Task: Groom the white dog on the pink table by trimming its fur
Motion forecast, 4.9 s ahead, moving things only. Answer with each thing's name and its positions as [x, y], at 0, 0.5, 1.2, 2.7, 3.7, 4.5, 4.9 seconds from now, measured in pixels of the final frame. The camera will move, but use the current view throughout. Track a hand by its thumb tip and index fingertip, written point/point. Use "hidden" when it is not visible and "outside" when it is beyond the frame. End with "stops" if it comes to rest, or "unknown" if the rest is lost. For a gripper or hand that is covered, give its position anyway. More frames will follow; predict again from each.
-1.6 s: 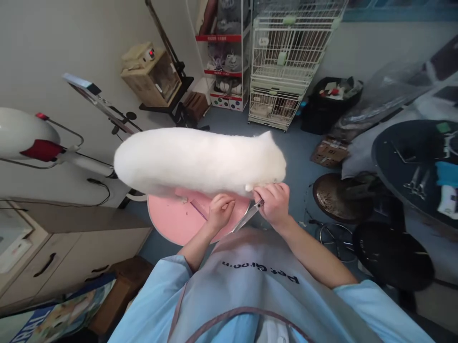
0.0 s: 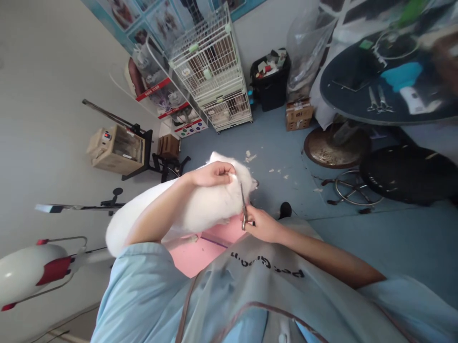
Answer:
metal grooming scissors: [244, 208] [246, 203] [252, 193] [251, 184] [263, 181] [269, 177] [253, 177]
fluffy white dog: [185, 207] [176, 212] [174, 211] [177, 209] [197, 193] [197, 202] [192, 201]
left hand: [234, 182]/[230, 180] [235, 180]/[234, 178] [235, 172]/[232, 172] [232, 167]/[231, 170] [225, 190]/[227, 194] [227, 213]/[226, 214] [231, 183]/[231, 189]
right hand: [244, 227]/[243, 221] [247, 226]/[246, 220] [256, 219]/[253, 213] [262, 206]/[255, 202] [275, 196]/[266, 190] [280, 192]/[270, 186] [248, 183]/[243, 182]

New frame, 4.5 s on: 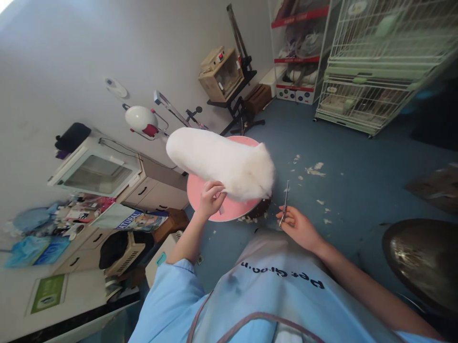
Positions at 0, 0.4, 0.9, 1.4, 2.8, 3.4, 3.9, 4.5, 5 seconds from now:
metal grooming scissors: [286, 203] [265, 189] [257, 184] [272, 219] [259, 195] [259, 198] [262, 197] [260, 194] [257, 196]
fluffy white dog: [220, 164] [213, 162] [204, 161] [202, 164] [198, 161] stops
left hand: [225, 190]/[226, 190] [243, 176]/[241, 180] [238, 184]/[241, 182] [243, 183]/[241, 185] [242, 176]/[241, 176] stops
right hand: [278, 221]/[278, 209] [255, 189]/[255, 184] [251, 184]/[250, 187] [251, 224]/[260, 217] [252, 214]/[257, 208] [257, 213]/[265, 205] [260, 212]/[269, 203] [258, 214]/[267, 205] [254, 215]/[264, 205]

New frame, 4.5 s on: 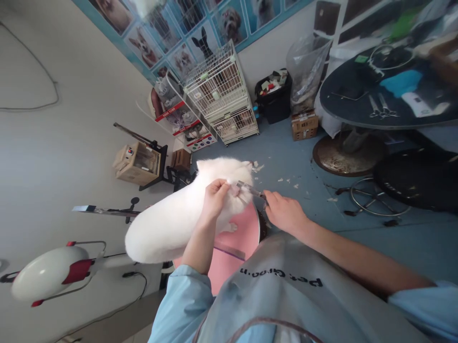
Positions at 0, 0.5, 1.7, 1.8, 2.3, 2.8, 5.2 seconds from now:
metal grooming scissors: [254, 191] [254, 195] [254, 197] [252, 198] [254, 194] [261, 188] [291, 211]
pink-purple grooming comb: [229, 251] [229, 251] [229, 251] [229, 251] [229, 251] [229, 251] [283, 218]
left hand: [229, 183]/[230, 188] [233, 183]/[233, 188] [233, 183]/[236, 189] [233, 183]/[236, 188] [234, 183]/[236, 188] [233, 183]/[234, 187] [299, 230]/[299, 229]
right hand: [269, 204]/[265, 193] [268, 208]/[264, 195] [264, 210]/[260, 198] [264, 210]/[260, 197] [266, 207]/[262, 195] [266, 203]/[263, 192] [292, 218]/[287, 219]

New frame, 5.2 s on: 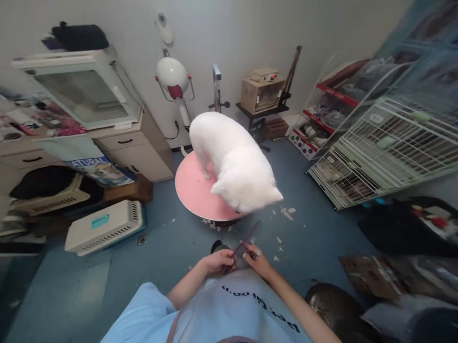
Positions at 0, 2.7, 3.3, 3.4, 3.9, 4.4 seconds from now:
metal grooming scissors: [249, 252] [290, 195] [267, 192] [264, 191] [264, 189] [278, 172]
pink-purple grooming comb: [242, 243] [269, 163] [268, 185] [267, 185] [272, 188] [272, 188]
fluffy white dog: [230, 160] [237, 162] [247, 162] [246, 161] [243, 162] [240, 159]
left hand: [234, 259]/[234, 259] [244, 206]/[245, 207] [247, 214]/[238, 213] [249, 213]/[237, 213] [244, 212]/[236, 214] [237, 213]/[231, 217]
right hand: [244, 253]/[240, 248] [286, 172]/[282, 174] [263, 192]/[262, 196] [264, 191]/[264, 195] [262, 189]/[258, 190] [266, 166]/[260, 162]

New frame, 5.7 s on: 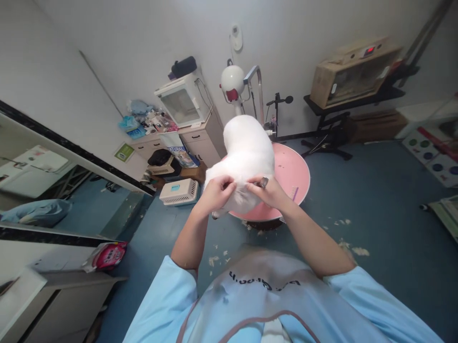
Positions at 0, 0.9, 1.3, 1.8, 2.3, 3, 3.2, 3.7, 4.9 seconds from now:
metal grooming scissors: [261, 183] [249, 200] [249, 211] [236, 214] [241, 202] [234, 202] [234, 201] [237, 186] [248, 194]
fluffy white dog: [245, 161] [239, 157] [236, 161] stops
left hand: [236, 184]/[233, 191] [228, 182]/[225, 189] [231, 178]/[225, 184] [232, 178]/[227, 184] [233, 173]/[227, 178] [231, 175]/[225, 179] [230, 176]/[224, 179] [224, 180]/[224, 185] [224, 192]/[222, 193]
right hand: [246, 185]/[245, 186] [238, 195]/[240, 194] [232, 223]/[238, 213] [225, 224]/[227, 220] [234, 217]/[235, 211] [229, 219]/[230, 215] [232, 219]/[233, 212] [230, 189]/[232, 195] [235, 199]/[233, 201]

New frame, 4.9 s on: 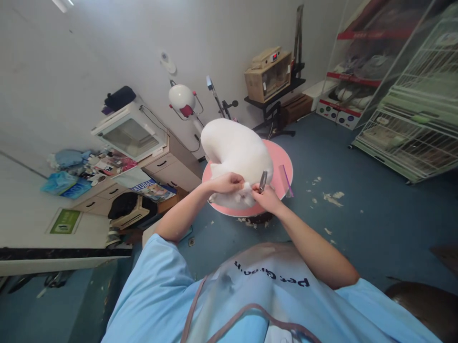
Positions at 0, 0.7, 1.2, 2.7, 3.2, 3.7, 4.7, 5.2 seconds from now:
metal grooming scissors: [263, 182] [247, 204] [249, 204] [245, 205] [245, 206] [257, 202] [257, 210] [257, 206]
left hand: [244, 189]/[241, 192] [240, 187]/[234, 186] [240, 186]/[236, 185] [236, 187]/[234, 189] [236, 184]/[236, 187] [238, 192]/[239, 196] [239, 198]/[235, 199] [240, 201]/[233, 200]
right hand: [253, 192]/[252, 195] [251, 217]/[250, 211] [252, 219]/[252, 212] [244, 219]/[245, 214] [241, 221]/[242, 216] [242, 196]/[242, 200] [244, 205]/[243, 208] [242, 212]/[245, 213]

